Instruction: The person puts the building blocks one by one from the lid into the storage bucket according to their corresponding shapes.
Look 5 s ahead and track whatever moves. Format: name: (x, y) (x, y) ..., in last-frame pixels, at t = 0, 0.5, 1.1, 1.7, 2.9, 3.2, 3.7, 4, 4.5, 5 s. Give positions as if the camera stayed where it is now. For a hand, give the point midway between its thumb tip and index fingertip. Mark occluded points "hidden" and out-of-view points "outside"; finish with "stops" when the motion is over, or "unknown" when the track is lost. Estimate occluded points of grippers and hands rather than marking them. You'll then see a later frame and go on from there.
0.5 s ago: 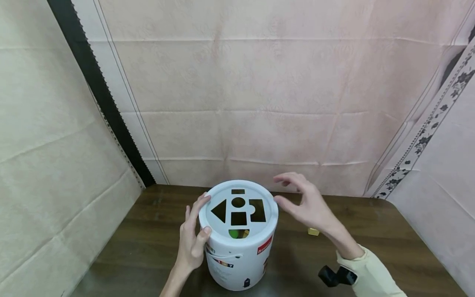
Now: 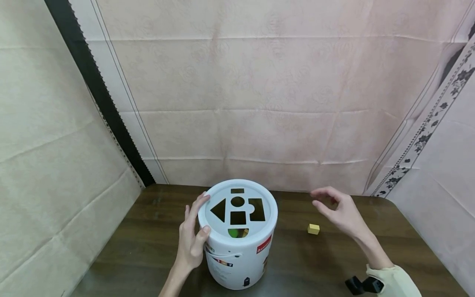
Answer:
yellow rectangular block: (313, 229) (313, 229) (313, 229) (314, 230) (299, 200) (292, 191) (277, 180) (263, 179) (244, 182) (237, 187)
right hand: (311, 199) (323, 215) (320, 225) (315, 228) (301, 200) (295, 190) (280, 180) (266, 178) (246, 181) (239, 185)

